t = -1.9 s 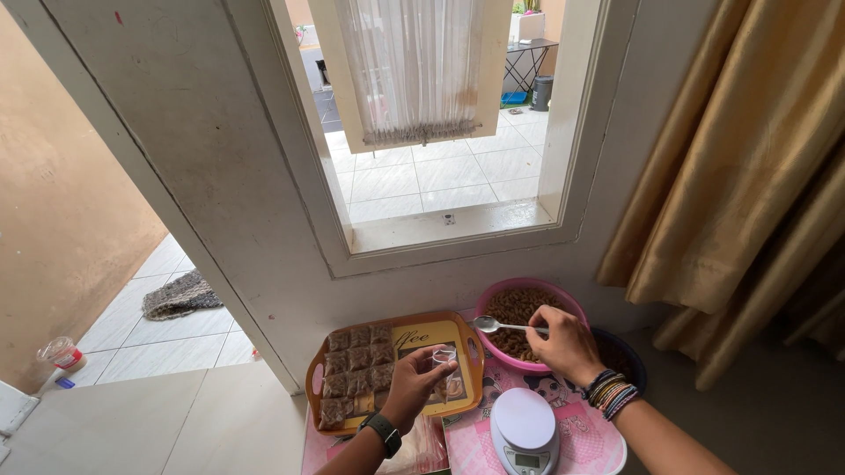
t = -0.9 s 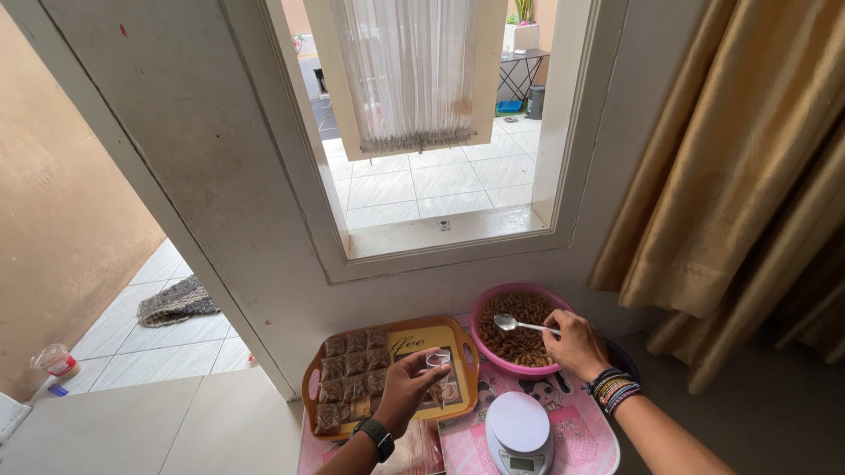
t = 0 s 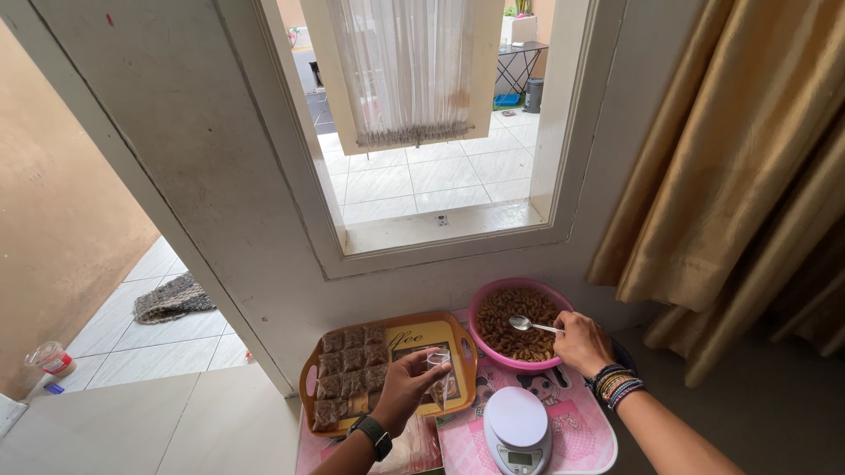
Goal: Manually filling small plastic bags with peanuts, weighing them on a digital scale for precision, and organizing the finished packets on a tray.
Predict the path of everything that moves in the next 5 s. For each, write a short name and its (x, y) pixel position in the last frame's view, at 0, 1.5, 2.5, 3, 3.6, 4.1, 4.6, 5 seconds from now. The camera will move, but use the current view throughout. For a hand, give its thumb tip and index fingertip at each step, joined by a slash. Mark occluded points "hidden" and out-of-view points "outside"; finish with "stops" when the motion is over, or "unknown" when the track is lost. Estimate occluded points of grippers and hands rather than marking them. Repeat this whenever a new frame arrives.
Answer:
metal spoon: (541, 327) (538, 349) (530, 332) (488, 344) (475, 351) (532, 325) (531, 351) (538, 349)
small clear plastic bag: (440, 368) (407, 340) (439, 365) (447, 372) (449, 370) (442, 370) stops
left hand: (447, 367)/(446, 352) (418, 339)/(404, 316) (448, 367)/(441, 345) (460, 374)/(450, 350) (459, 373)/(455, 355) (450, 368)/(448, 352) stops
right hand: (561, 333)/(557, 329) (554, 352)/(548, 351) (550, 335)/(549, 336) (511, 343)/(513, 346) (495, 349)/(500, 353) (552, 329)/(550, 327) (549, 350)/(546, 350) (554, 351)/(555, 350)

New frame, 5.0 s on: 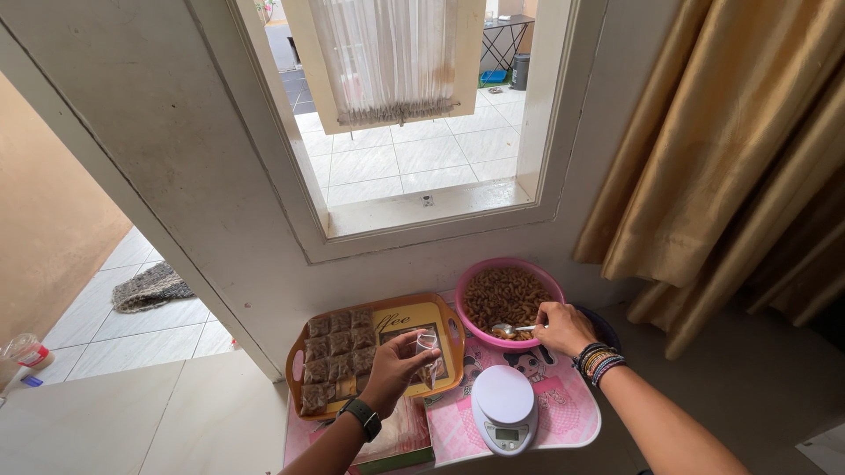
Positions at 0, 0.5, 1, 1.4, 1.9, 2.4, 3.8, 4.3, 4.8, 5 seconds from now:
metal spoon: (524, 329) (518, 333) (516, 321) (478, 320) (495, 307) (516, 330) (519, 330) (516, 328) (506, 315) (486, 317)
right hand: (540, 330)/(541, 329) (536, 331)/(536, 334) (536, 319)/(537, 323) (502, 321)/(501, 324) (516, 307)/(517, 310) (535, 330)/(532, 331) (535, 330)/(537, 330) (535, 328)/(537, 329) (524, 316)/(531, 319) (503, 317)/(510, 321)

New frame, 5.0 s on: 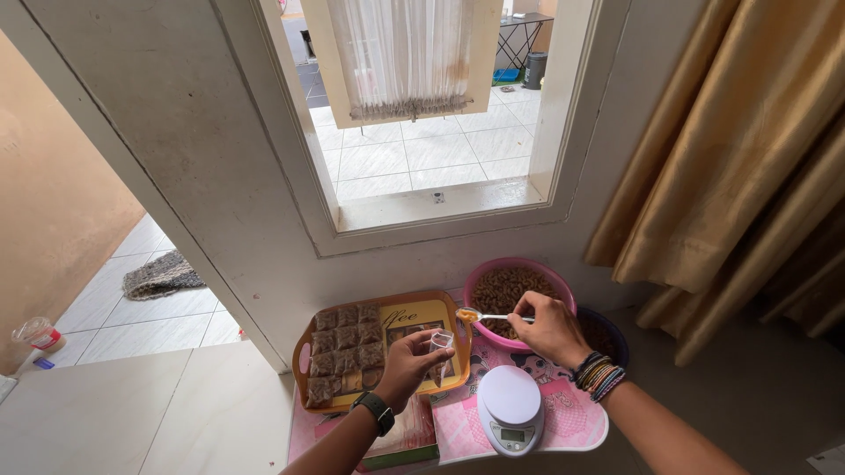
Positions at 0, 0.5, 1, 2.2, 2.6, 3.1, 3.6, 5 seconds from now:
metal spoon: (495, 317) (471, 317) (545, 312) (529, 330) (529, 323) (505, 318) (474, 325) (531, 328)
left hand: (452, 352)/(447, 333) (450, 349)/(447, 331) (437, 336)/(436, 320) (440, 344)/(437, 323) (440, 342)/(438, 325) (446, 350)/(443, 331) (453, 351)/(452, 342) (444, 359)/(446, 334)
right hand: (512, 317)/(519, 321) (490, 318)/(500, 320) (563, 311)/(564, 312) (550, 328)/(550, 331) (551, 322)/(551, 324) (529, 317)/(530, 321) (491, 325)/(498, 327) (554, 327)/(549, 328)

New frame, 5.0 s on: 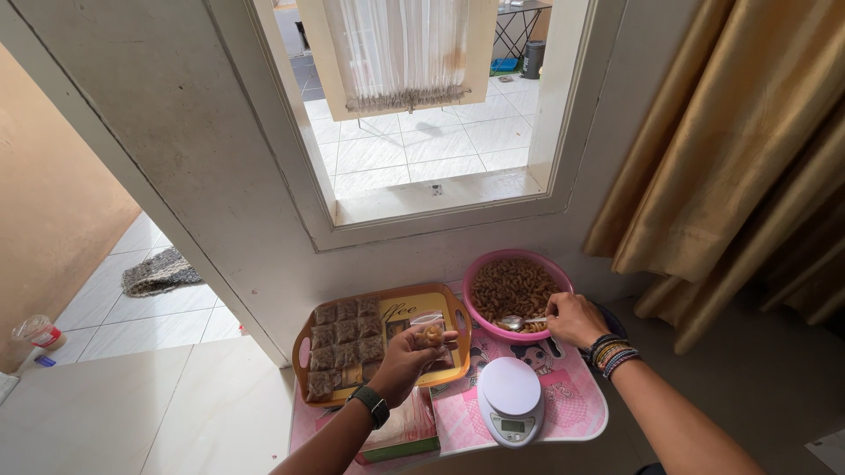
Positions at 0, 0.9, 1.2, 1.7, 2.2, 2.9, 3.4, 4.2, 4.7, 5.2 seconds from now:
metal spoon: (531, 321) (526, 322) (521, 323) (524, 315) (510, 311) (458, 332) (502, 296) (540, 317) stops
small clear plastic bag: (430, 334) (433, 337) (439, 340) (432, 351) (427, 352) (431, 350) (423, 339) (450, 354) (467, 345) (471, 346)
left hand: (444, 352)/(446, 327) (440, 341)/(444, 322) (442, 337)/(453, 342) (454, 359)/(452, 334) (458, 354)/(441, 357) (461, 357)/(445, 351) (447, 352)/(444, 339) (468, 361)/(482, 356) (482, 368)/(490, 361) (486, 371)/(486, 367)
right hand: (554, 318)/(549, 320) (543, 321)/(541, 322) (542, 321)/(539, 324) (548, 315)/(543, 318) (535, 311)/(531, 313) (474, 330)/(479, 331) (521, 299)/(523, 299) (492, 332)/(492, 316) (475, 340)/(470, 323) (475, 333)/(473, 329)

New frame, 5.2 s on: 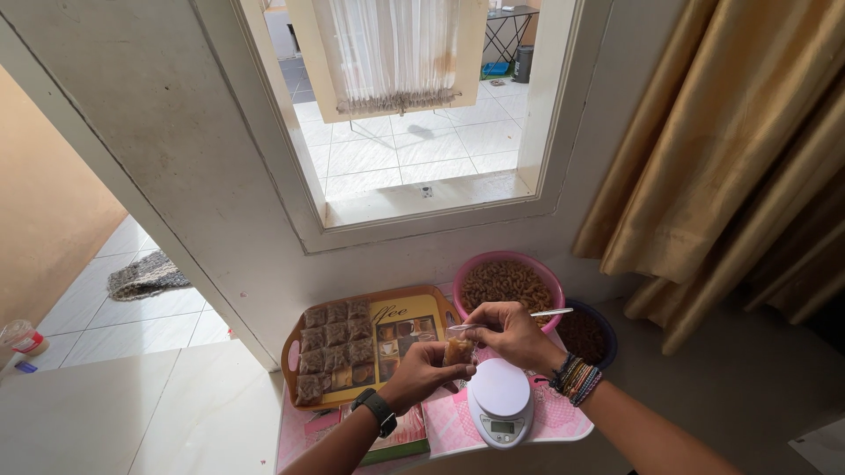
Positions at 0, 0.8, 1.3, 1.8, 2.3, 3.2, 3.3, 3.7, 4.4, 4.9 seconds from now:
small clear plastic bag: (459, 346) (453, 343) (457, 343) (461, 348) (490, 367) (502, 382) stops
left hand: (474, 371)/(474, 367) (463, 365)/(465, 361) (464, 365)/(465, 358) (471, 374)/(466, 359) (451, 364)/(447, 345) (438, 361)/(435, 345) (436, 362)/(433, 346) (427, 365)/(424, 347) (415, 363)/(415, 349) (420, 369)/(415, 359)
right hand: (463, 333)/(461, 330) (459, 335)/(457, 333) (466, 335)/(467, 335) (467, 344)/(465, 336) (497, 354)/(496, 343) (514, 370)/(508, 359) (516, 369)/(511, 356) (530, 366)/(525, 355) (576, 361)/(578, 352) (568, 364)/(571, 351)

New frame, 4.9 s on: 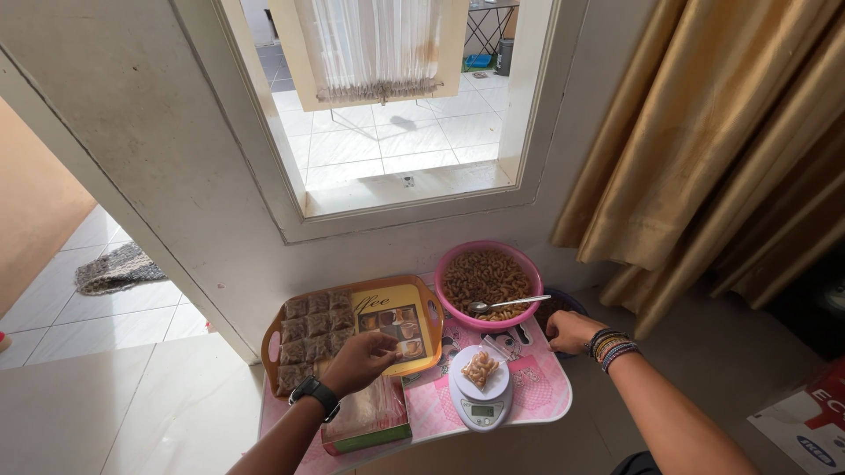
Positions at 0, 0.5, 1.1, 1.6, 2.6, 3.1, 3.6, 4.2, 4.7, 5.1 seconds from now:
right hand: (546, 349)/(549, 337) (542, 351)/(545, 339) (540, 354)/(544, 343) (536, 357)/(539, 345) stops

